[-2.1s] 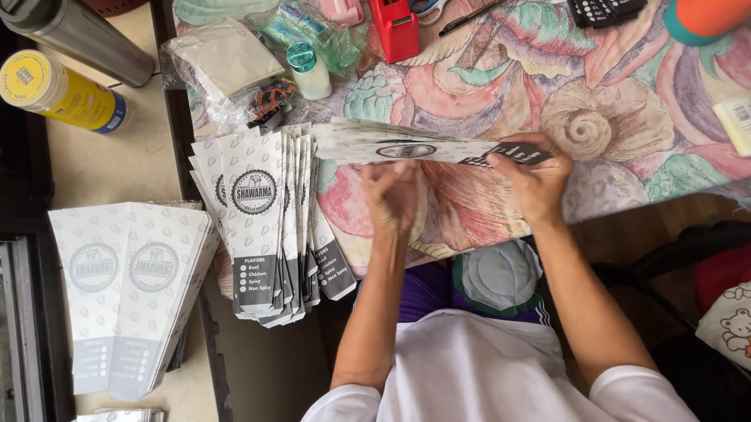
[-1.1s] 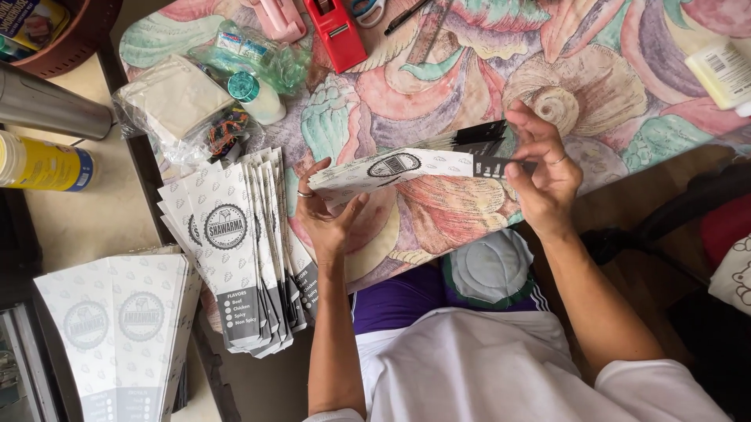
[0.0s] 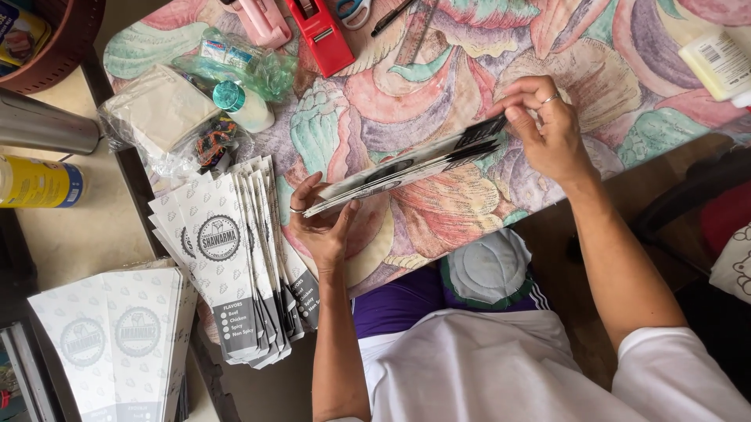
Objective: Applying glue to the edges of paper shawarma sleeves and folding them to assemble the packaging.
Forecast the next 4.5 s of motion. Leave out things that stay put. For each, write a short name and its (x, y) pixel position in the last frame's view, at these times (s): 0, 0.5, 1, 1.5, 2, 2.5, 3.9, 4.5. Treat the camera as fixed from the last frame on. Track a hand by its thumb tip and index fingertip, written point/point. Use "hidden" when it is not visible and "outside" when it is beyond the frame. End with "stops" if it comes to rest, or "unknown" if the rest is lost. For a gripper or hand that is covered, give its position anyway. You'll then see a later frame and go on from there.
right hand: (508, 110)/(506, 97) (482, 136)/(482, 112) (493, 129)/(491, 110) (512, 119)/(506, 106) (503, 135)/(495, 126) (509, 142)/(502, 136) (498, 160)/(493, 143) (508, 162)/(503, 157)

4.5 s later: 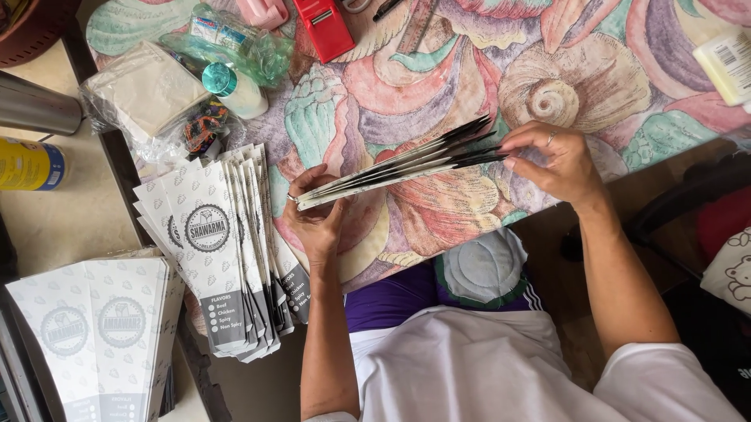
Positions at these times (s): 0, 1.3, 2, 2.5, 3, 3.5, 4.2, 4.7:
bundle of folded shawarma sleeves: (399, 168) (397, 167) (403, 172) (428, 371) hidden hidden outside hidden
left hand: (355, 190)/(323, 168) (352, 187)/(324, 168) (351, 188)/(325, 165) (459, 324)/(402, 217) (501, 400)/(491, 394) (447, 358)/(470, 362) (472, 370)/(451, 365) (424, 324)/(414, 324)
right hand: (510, 156)/(505, 150) (485, 161)/(496, 92) (483, 150)/(489, 133) (549, 253)/(581, 188) (521, 386)/(531, 364) (519, 398)/(530, 348) (538, 323)/(555, 320) (545, 280)/(545, 277)

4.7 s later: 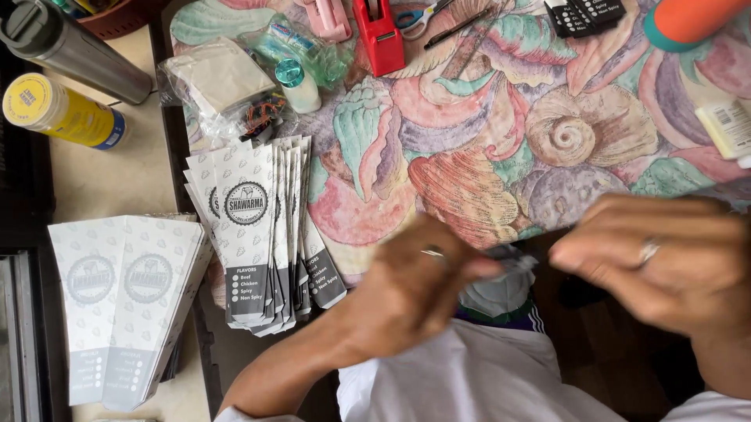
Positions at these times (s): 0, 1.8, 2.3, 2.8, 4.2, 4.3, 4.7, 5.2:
bundle of folded shawarma sleeves: (499, 258) outside (564, 11) hidden hidden hidden hidden hidden
printed paper shawarma sleeve: (246, 230) (252, 229) (378, 177) (439, 159) (444, 163) (442, 165) (437, 167) (533, 136)
printed paper shawarma sleeve: hidden hidden (314, 200) (314, 200) (314, 200) (314, 200) (314, 200) (427, 171)
left hand: (474, 259)/(465, 259) (273, 249)/(261, 219) (408, 195)/(387, 169) (417, 240)/(423, 232) (466, 238)/(459, 234) (470, 239)/(460, 233) (431, 244)/(446, 235) (441, 238)/(455, 202)
right hand: (571, 245)/(571, 243) outside (458, 183)/(445, 171) (468, 211)/(450, 201) (471, 232)/(472, 231) (471, 234)/(472, 232) (471, 233)/(456, 226) (553, 209)/(542, 194)

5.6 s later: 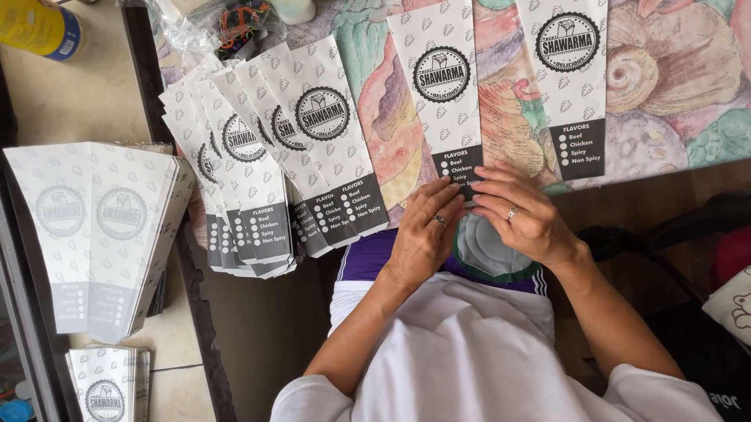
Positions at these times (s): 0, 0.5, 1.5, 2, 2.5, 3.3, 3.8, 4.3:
printed paper shawarma sleeve: (573, 70) (573, 70) (651, 57) (716, 47) (703, 44) (691, 50) stops
printed paper shawarma sleeve: (446, 103) (449, 104) (563, 76) (632, 61) stops
printed paper shawarma sleeve: (332, 142) (332, 142) (332, 142) (332, 142) (332, 142) (459, 100) stops
left hand: (465, 206)/(462, 199) (466, 200)/(463, 198) (555, 175)/(573, 150) (630, 164)/(646, 139) (514, 169)/(523, 138) (420, 169)/(417, 138) (482, 209)/(477, 199) (477, 192)/(474, 193)
right hand: (469, 206)/(471, 200) (472, 196)/(478, 198) (646, 153)/(646, 137) (708, 139)/(702, 126) (715, 141)/(714, 129) (469, 215)/(469, 189) (486, 200)/(487, 195) (486, 190)/(494, 191)

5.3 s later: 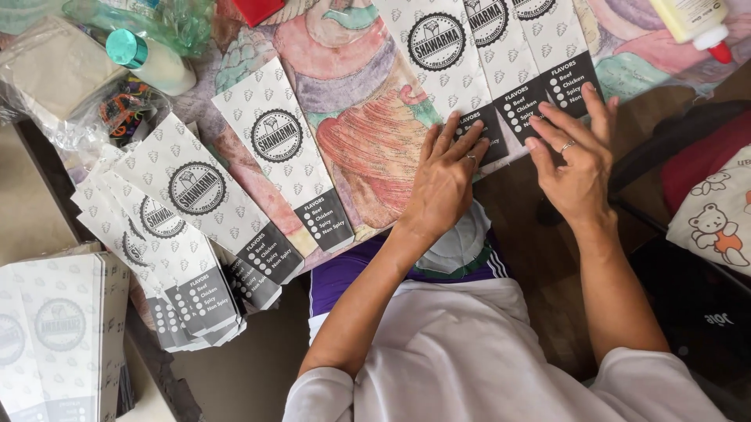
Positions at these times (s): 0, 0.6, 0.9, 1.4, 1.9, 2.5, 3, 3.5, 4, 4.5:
printed paper shawarma sleeve: (547, 23) (538, 29) (527, 39) stops
printed paper shawarma sleeve: (499, 47) (492, 50) (479, 58) (479, 58) (479, 58) (497, 51) stops
printed paper shawarma sleeve: (449, 70) (448, 67) (448, 67) (448, 67) (448, 67) (450, 65) (448, 66) (432, 70) (428, 77) (428, 77)
printed paper shawarma sleeve: (290, 159) (288, 159) (331, 139) (331, 138) (333, 138) (387, 106) (402, 95) (389, 98) stops
printed paper shawarma sleeve: (217, 211) (217, 211) (217, 211) (217, 211) (217, 211) (217, 211) (217, 211) (266, 177) (307, 148) (309, 149)
left hand: (465, 160)/(484, 141) (318, 222)/(324, 202) (359, 210)/(353, 194) (378, 229)/(373, 223) (371, 221)/(371, 214) (411, 193)/(418, 171) (427, 186)/(435, 163) (318, 235)/(309, 198) (360, 237)/(353, 230) (362, 234)/(358, 229)
right hand: (529, 134)/(530, 121) (516, 152)/(514, 137) (397, 218)/(395, 211) (381, 224)/(381, 220) (384, 210)/(388, 211) (484, 154)/(481, 143) (485, 155)/(483, 139) (445, 168)/(441, 155) (363, 237)/(360, 229) (364, 228)/(367, 226)

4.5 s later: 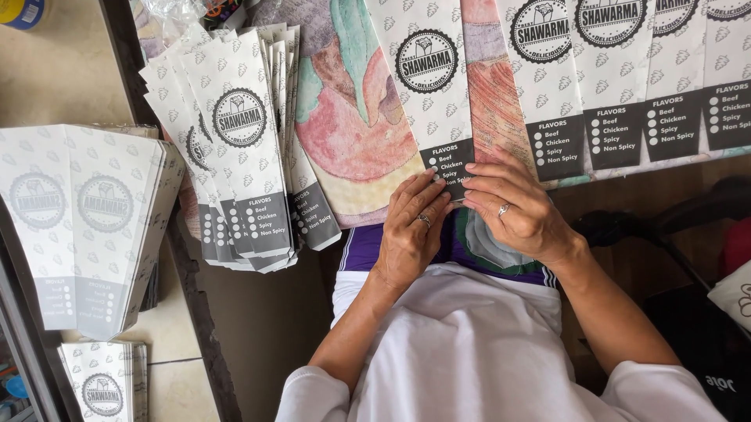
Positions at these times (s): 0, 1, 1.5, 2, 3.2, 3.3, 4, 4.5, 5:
printed paper shawarma sleeve: (432, 93) (494, 73) stops
printed paper shawarma sleeve: (246, 148) (246, 148) (246, 148) (246, 148) (407, 89) (406, 88) (407, 98) (406, 100) (424, 87)
left hand: (453, 202)/(450, 196) (483, 181)/(500, 161) (390, 193)/(409, 158) (327, 190)/(319, 160) (416, 201)/(411, 189) (420, 209)/(414, 195) (418, 201)/(419, 195) (410, 206)/(420, 192) (448, 188)/(453, 166)
right hand: (461, 197)/(465, 196) (555, 168)/(562, 154) (558, 168)/(566, 152) (544, 163)/(545, 152) (423, 207)/(426, 197) (423, 207)/(428, 197) (433, 197)/(440, 197) (445, 194)/(439, 195) (504, 176)/(506, 161)

